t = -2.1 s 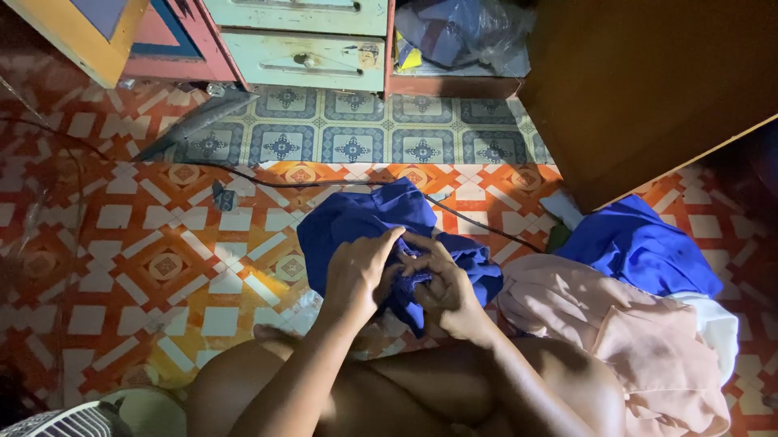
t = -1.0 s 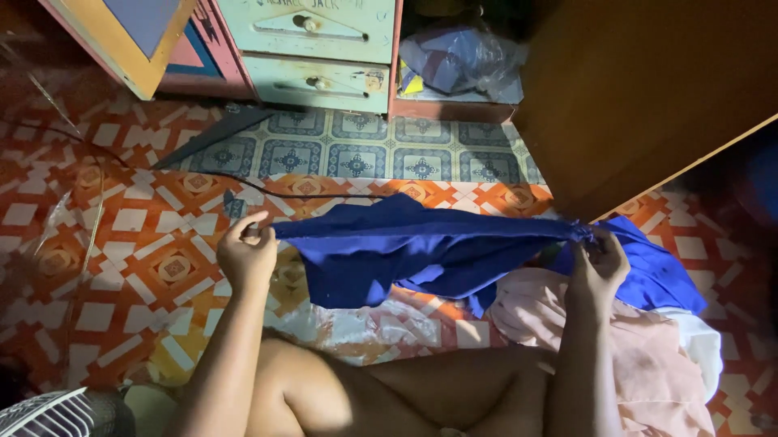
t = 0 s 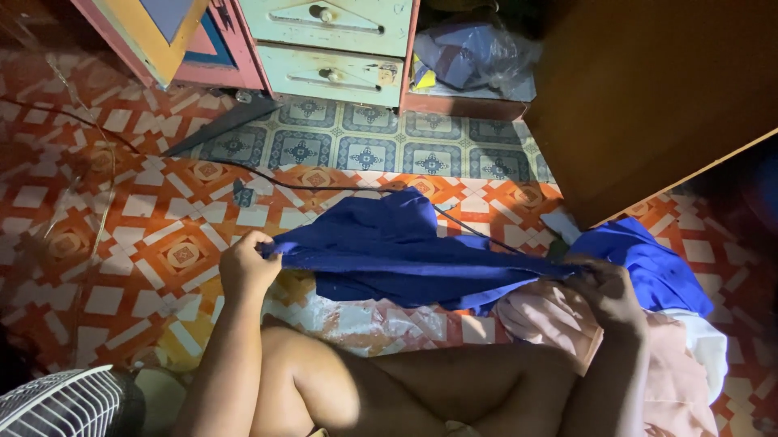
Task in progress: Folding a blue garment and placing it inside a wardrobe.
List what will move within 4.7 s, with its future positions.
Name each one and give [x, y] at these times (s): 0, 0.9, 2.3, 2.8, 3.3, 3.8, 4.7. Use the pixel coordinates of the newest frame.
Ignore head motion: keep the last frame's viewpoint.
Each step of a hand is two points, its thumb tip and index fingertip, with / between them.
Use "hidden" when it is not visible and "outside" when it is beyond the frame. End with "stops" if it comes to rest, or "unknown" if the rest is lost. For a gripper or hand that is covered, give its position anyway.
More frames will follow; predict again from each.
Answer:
dark blue cloth garment: [401, 257] [400, 253] [418, 247] [429, 233] [447, 229] [449, 242] [428, 277]
left hand: [279, 254]/[273, 247] [260, 248]/[275, 224] [264, 223]/[286, 223] [243, 173]/[257, 191] [238, 160]/[251, 166] [274, 199]/[267, 215] [304, 246]/[307, 245]
right hand: [563, 277]/[561, 262] [554, 271]/[560, 261] [609, 237]/[607, 235] [659, 201]/[660, 210] [710, 173]/[713, 181] [677, 196]/[678, 202] [567, 241]/[574, 236]

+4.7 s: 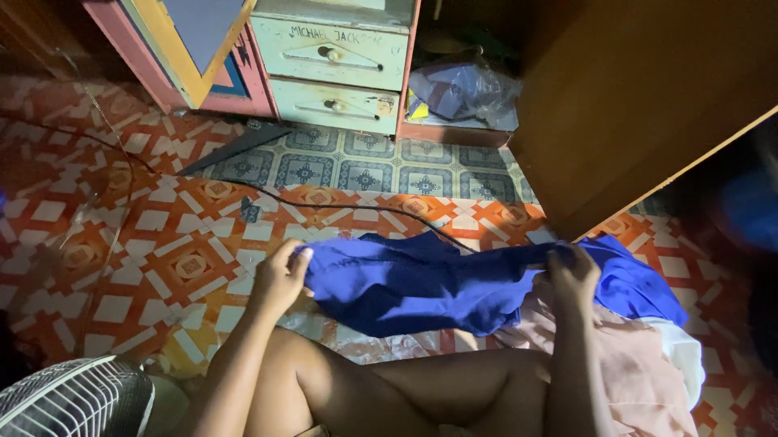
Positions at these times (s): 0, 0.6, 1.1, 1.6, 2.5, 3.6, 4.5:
left hand: [306, 252]/[309, 252] [390, 279]/[386, 275] [388, 297]/[388, 278] [380, 284]/[390, 281] [408, 295]/[402, 297] [397, 316]/[393, 317] [399, 282]/[406, 285]
right hand: [546, 252]/[552, 247] [411, 305]/[401, 297] [415, 296]/[407, 287] [419, 287]/[414, 283] [432, 288]/[429, 284] [419, 310]/[414, 302] [420, 311]/[414, 305]

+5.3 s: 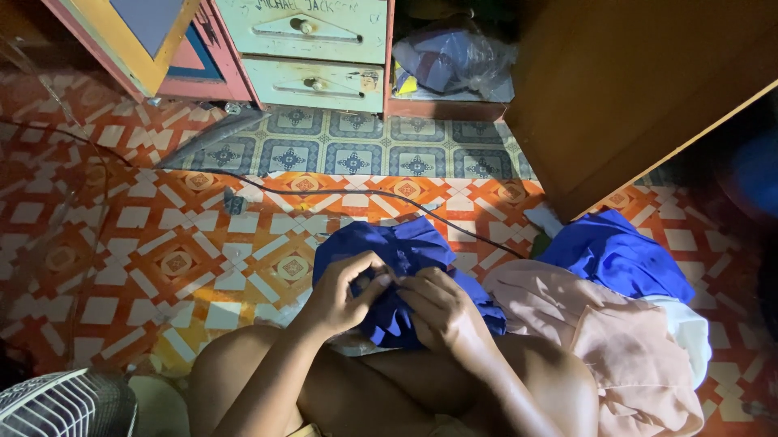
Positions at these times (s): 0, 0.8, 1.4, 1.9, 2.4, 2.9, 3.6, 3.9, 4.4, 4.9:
left hand: [388, 276]/[384, 283] [384, 290]/[385, 284] [352, 284]/[368, 287] [360, 287]/[363, 293] [366, 291]/[375, 290] [369, 294]/[379, 291] [372, 291]/[379, 286] [367, 288]/[367, 285] [358, 299]/[363, 301] [341, 300]/[366, 300]
right hand: [415, 299]/[401, 295] [414, 319]/[414, 319] [411, 300]/[418, 305] [399, 301]/[406, 305] [396, 312]/[397, 305] [383, 323]/[388, 320] [390, 322]/[387, 318] [384, 322]/[386, 320] [397, 311]/[386, 303] [400, 312]/[381, 306]

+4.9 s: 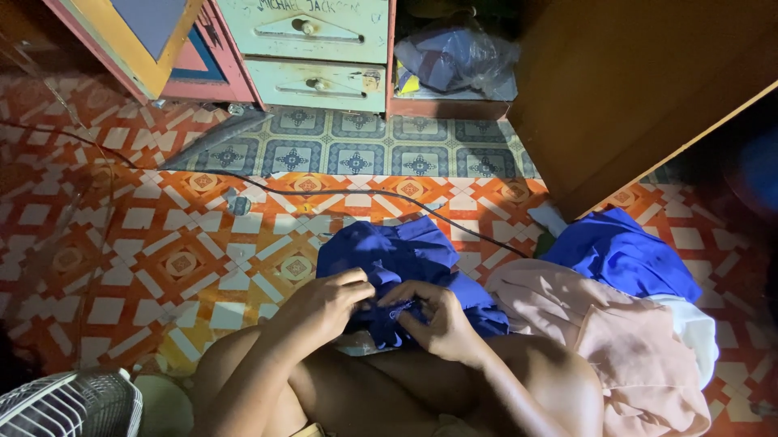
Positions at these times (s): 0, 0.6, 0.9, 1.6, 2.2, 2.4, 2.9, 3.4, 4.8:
dark blue cloth garment: [404, 269] [418, 270] [426, 275] [420, 276] [421, 276] [420, 276] [408, 276] [402, 277] [395, 274]
left hand: [344, 300]/[368, 300] [289, 249]/[294, 246] [282, 265]/[283, 256] [281, 280]/[269, 291] [276, 291]/[269, 284] [274, 285]/[268, 280] [259, 280]/[249, 280] [246, 270]/[248, 257] [229, 278]/[229, 260]
right hand: [402, 312]/[383, 306] [571, 232]/[583, 238] [594, 235]/[602, 241] [584, 244]/[595, 245] [569, 240]/[580, 243] [571, 239]/[581, 241] [561, 256]/[573, 257] [570, 283]/[573, 271] [562, 282]/[558, 269]

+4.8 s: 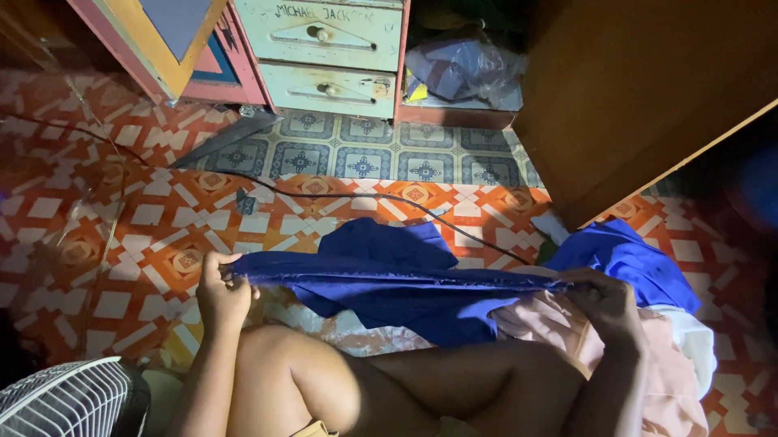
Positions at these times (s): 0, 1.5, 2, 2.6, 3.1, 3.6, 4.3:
dark blue cloth garment: [401, 279] [418, 166] [404, 173] [407, 169] [378, 154] [391, 148] [401, 152]
left hand: [239, 278]/[239, 261] [193, 135]/[190, 80] [190, 130]/[188, 94] [186, 128]/[191, 101] [151, 83]/[122, 47] [165, 86]/[151, 53] [177, 93]/[171, 71]
right hand: [565, 292]/[562, 279] [692, 146]/[723, 110] [644, 140]/[649, 122] [681, 155]/[699, 138] [645, 141]/[649, 123] [646, 138]/[656, 114] [688, 127]/[705, 112]

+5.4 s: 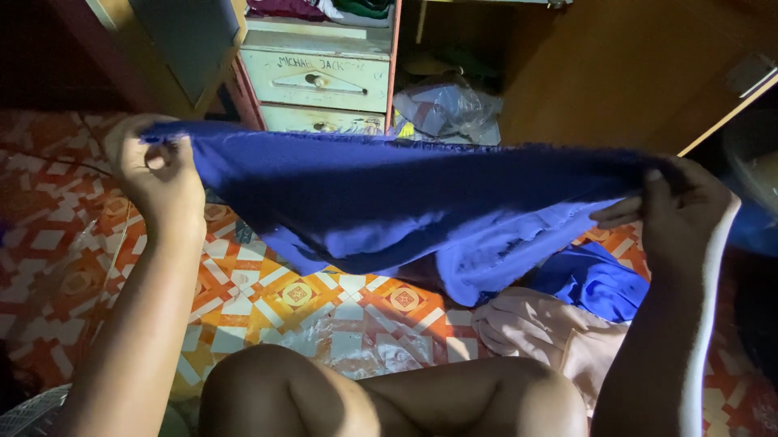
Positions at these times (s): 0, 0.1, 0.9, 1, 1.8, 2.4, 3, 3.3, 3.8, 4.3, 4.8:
dark blue cloth garment: [413, 209] [414, 212] [405, 222] [405, 222] [411, 243] [388, 263] [391, 256] [387, 269] [394, 267] [385, 267] [383, 267]
left hand: [180, 138]/[173, 127] [172, 144]/[161, 125] [152, 130]/[155, 127] [155, 134]/[161, 137] [168, 175]/[154, 179] [273, 188]/[271, 191] [324, 167]/[282, 153] [315, 234]/[289, 241] [307, 312]/[290, 299] [281, 298]/[268, 300] [290, 306]/[259, 295]
right hand: [647, 173]/[637, 173] [647, 180]/[637, 165] [630, 193]/[634, 170] [635, 201]/[636, 174] [654, 211]/[647, 187] [501, 197]/[508, 196] [468, 206]/[508, 183] [461, 248]/[466, 251] [456, 288]/[462, 293] [481, 271]/[481, 277] [471, 279]/[487, 306]

